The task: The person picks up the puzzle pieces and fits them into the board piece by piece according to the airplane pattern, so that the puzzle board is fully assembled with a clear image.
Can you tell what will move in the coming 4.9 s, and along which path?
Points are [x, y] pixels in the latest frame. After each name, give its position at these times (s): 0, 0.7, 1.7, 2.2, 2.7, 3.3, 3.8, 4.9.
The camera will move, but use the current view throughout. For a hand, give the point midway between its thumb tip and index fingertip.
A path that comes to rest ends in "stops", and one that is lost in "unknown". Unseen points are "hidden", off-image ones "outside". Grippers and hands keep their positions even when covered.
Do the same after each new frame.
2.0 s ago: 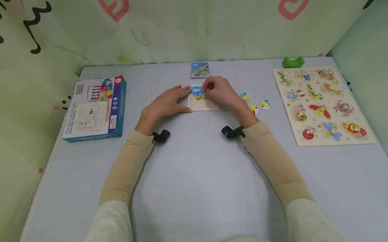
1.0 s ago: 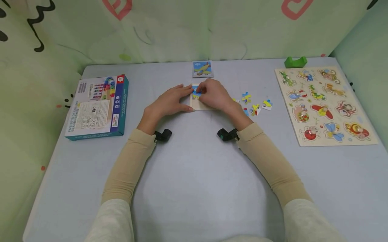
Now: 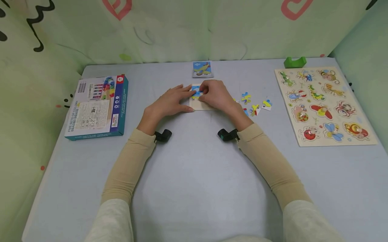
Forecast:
yellow and blue airplane body puzzle piece: [246, 97] [246, 97] [246, 97] [246, 97] [246, 98] [246, 99] [245, 97] [211, 98]
right hand: [205, 96] [205, 96] [224, 95] [251, 97] [253, 99] [251, 101] [250, 99] [217, 100]

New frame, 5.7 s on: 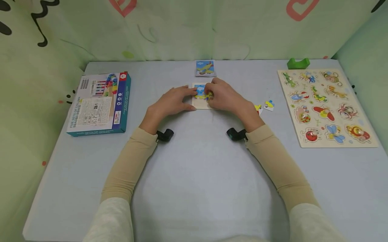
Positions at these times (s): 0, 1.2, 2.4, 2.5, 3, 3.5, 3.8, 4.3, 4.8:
right hand: [214, 98] [214, 95] [214, 95] [214, 95] [215, 95] [215, 95] [215, 95] [229, 93] [248, 92]

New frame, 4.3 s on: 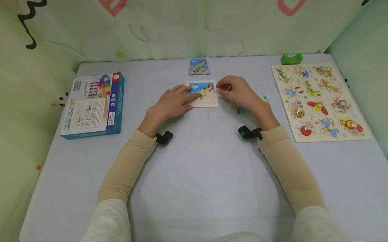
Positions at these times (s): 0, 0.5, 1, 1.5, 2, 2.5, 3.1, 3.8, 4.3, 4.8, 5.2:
mostly blue puzzle piece: [240, 110] [240, 110] [240, 110] [240, 110] [240, 110] [240, 110] [241, 108] [240, 110] [234, 107] [225, 100] [218, 94]
right hand: [224, 91] [242, 89] [260, 96] [265, 101] [262, 100] [246, 108] [247, 109] [246, 112] [241, 109] [232, 101] [225, 96]

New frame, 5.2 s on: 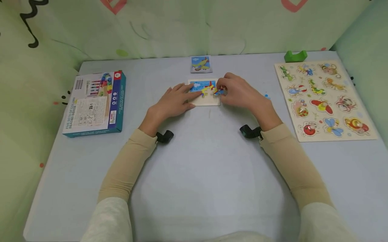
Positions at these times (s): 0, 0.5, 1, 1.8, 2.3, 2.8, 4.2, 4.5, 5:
white puzzle piece with red patch: hidden hidden hidden hidden hidden hidden [233, 99] [232, 99] [225, 97]
right hand: [226, 94] [219, 92] [218, 91] [215, 95] [217, 96] [220, 94] [237, 98] [236, 98] [231, 97]

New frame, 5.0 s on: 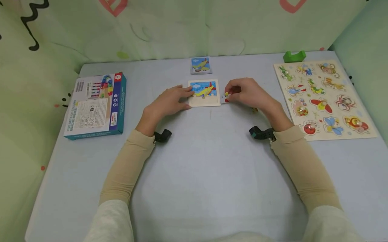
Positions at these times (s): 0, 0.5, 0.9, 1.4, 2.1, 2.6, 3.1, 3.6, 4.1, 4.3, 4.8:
white puzzle piece with red patch: [226, 97] [204, 98] [198, 98] stops
right hand: [231, 97] [212, 95] [206, 96] [203, 98] [204, 101] [206, 102] [210, 105] [238, 106] [256, 105] stops

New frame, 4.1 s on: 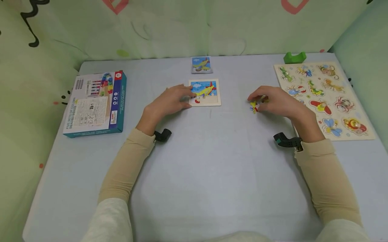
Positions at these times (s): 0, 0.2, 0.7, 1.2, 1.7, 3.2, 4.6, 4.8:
yellow and red airplane wing puzzle piece: [254, 106] [254, 106] [254, 106] [254, 107] [255, 109] [207, 97] [203, 98] [203, 97]
right hand: [257, 105] [257, 106] [257, 106] [258, 108] [260, 108] [216, 96] [211, 101] [212, 101]

